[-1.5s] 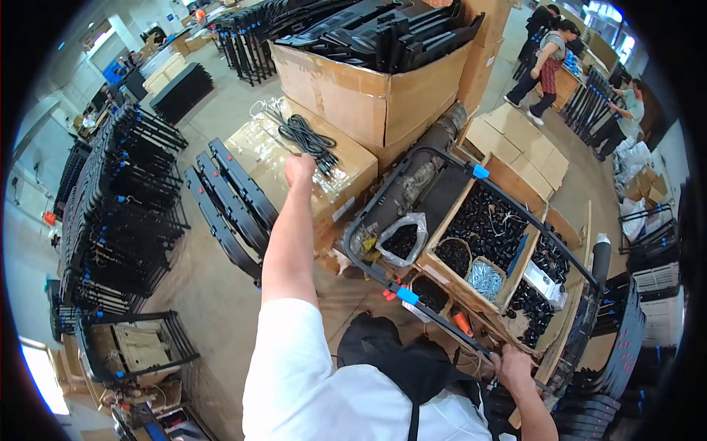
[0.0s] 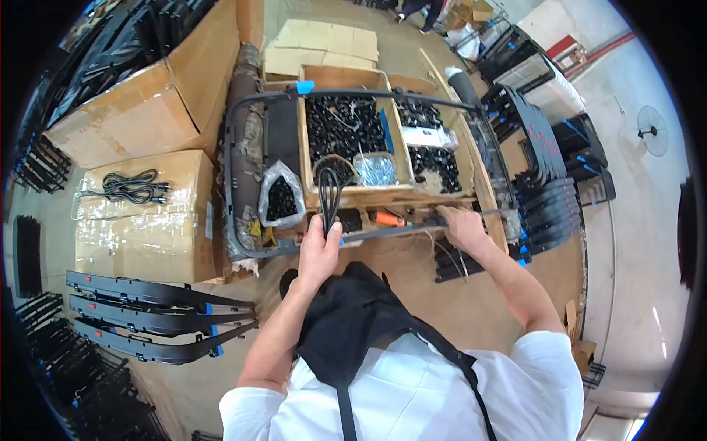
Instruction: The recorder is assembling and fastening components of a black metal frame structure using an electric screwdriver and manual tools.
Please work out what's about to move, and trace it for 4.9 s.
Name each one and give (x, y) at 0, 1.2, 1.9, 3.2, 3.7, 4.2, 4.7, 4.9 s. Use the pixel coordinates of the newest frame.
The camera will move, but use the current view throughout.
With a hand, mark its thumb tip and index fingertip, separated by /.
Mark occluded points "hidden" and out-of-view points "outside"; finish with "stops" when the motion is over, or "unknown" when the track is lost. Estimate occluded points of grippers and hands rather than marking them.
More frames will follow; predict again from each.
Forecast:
black power cord: (329, 201) (369, 232) (413, 242) (317, 292) (301, 280) (302, 282) (297, 286) (299, 290)
left hand: (338, 225)/(333, 221) (379, 232)/(379, 246) (313, 217)/(301, 180) (291, 277)/(299, 275) (277, 259)/(286, 258) (282, 262)/(290, 264) (281, 269)/(289, 271) (282, 271)/(291, 275)
right hand: (447, 222)/(447, 216) (407, 147)/(397, 149) (429, 208)/(411, 213) (342, 301)/(338, 304) (318, 287)/(317, 292) (314, 289)/(311, 293) (309, 294)/(306, 298) (312, 298)/(309, 302)

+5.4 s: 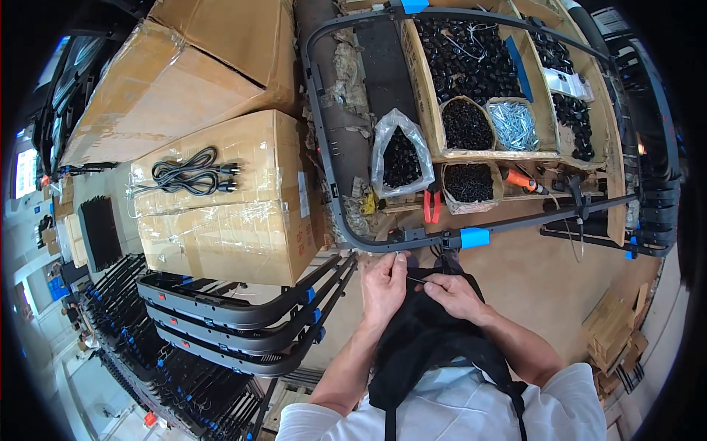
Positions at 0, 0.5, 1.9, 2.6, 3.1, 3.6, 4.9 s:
black power cord: (415, 279) (410, 279) (401, 243) (384, 212) (378, 205) (377, 212) (386, 212)
left hand: (402, 254)/(404, 258) (396, 252)/(407, 255) (403, 274)/(407, 263) (391, 240)/(392, 234) (387, 240)/(392, 239) (391, 244)/(393, 241) (393, 243)/(399, 241)
right hand: (427, 287)/(421, 287) (423, 287)/(417, 289) (399, 190)/(403, 197) (376, 163)/(386, 171) (349, 151)/(361, 164) (349, 171)/(365, 183) (395, 163)/(399, 158)

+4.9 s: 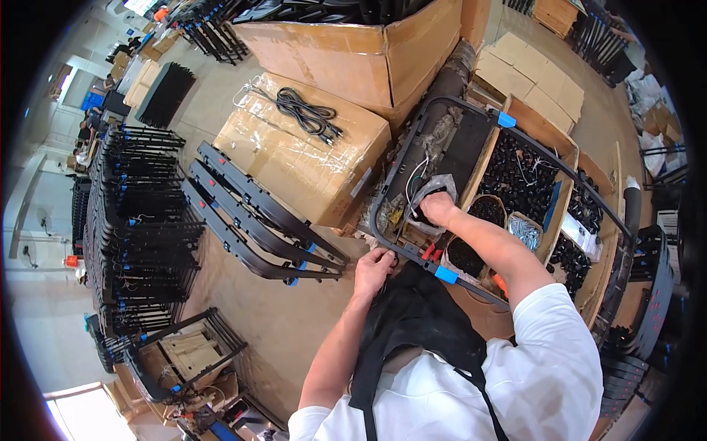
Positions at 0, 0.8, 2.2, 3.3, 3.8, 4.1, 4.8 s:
black power cord: (401, 232) (398, 232) (392, 260) (382, 254) (382, 255) (382, 253) (396, 258)
small black plastic cord clip: hidden hidden (400, 254) hidden (385, 254) (384, 253) (391, 262)
right hand: (426, 212)/(430, 212) (417, 217)/(412, 216) (404, 252)/(399, 250) (389, 251)/(386, 245) (388, 259)/(387, 254) (388, 257)/(387, 253) (418, 273)/(435, 262)

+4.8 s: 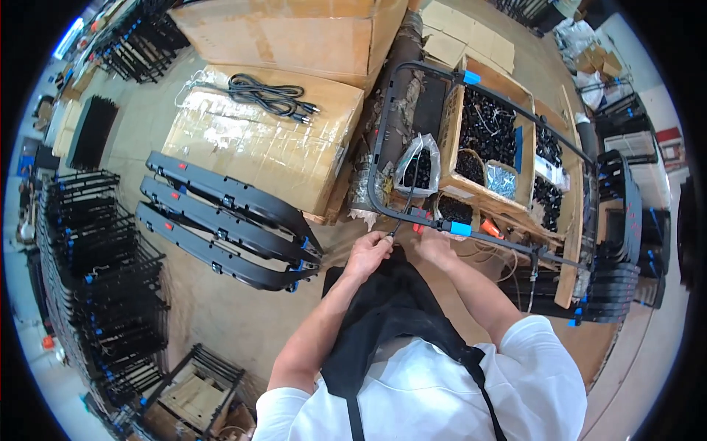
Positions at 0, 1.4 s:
red-handled pliers: (419, 226) (399, 254)
right hand: (415, 240)/(427, 225) (403, 281)/(416, 248)

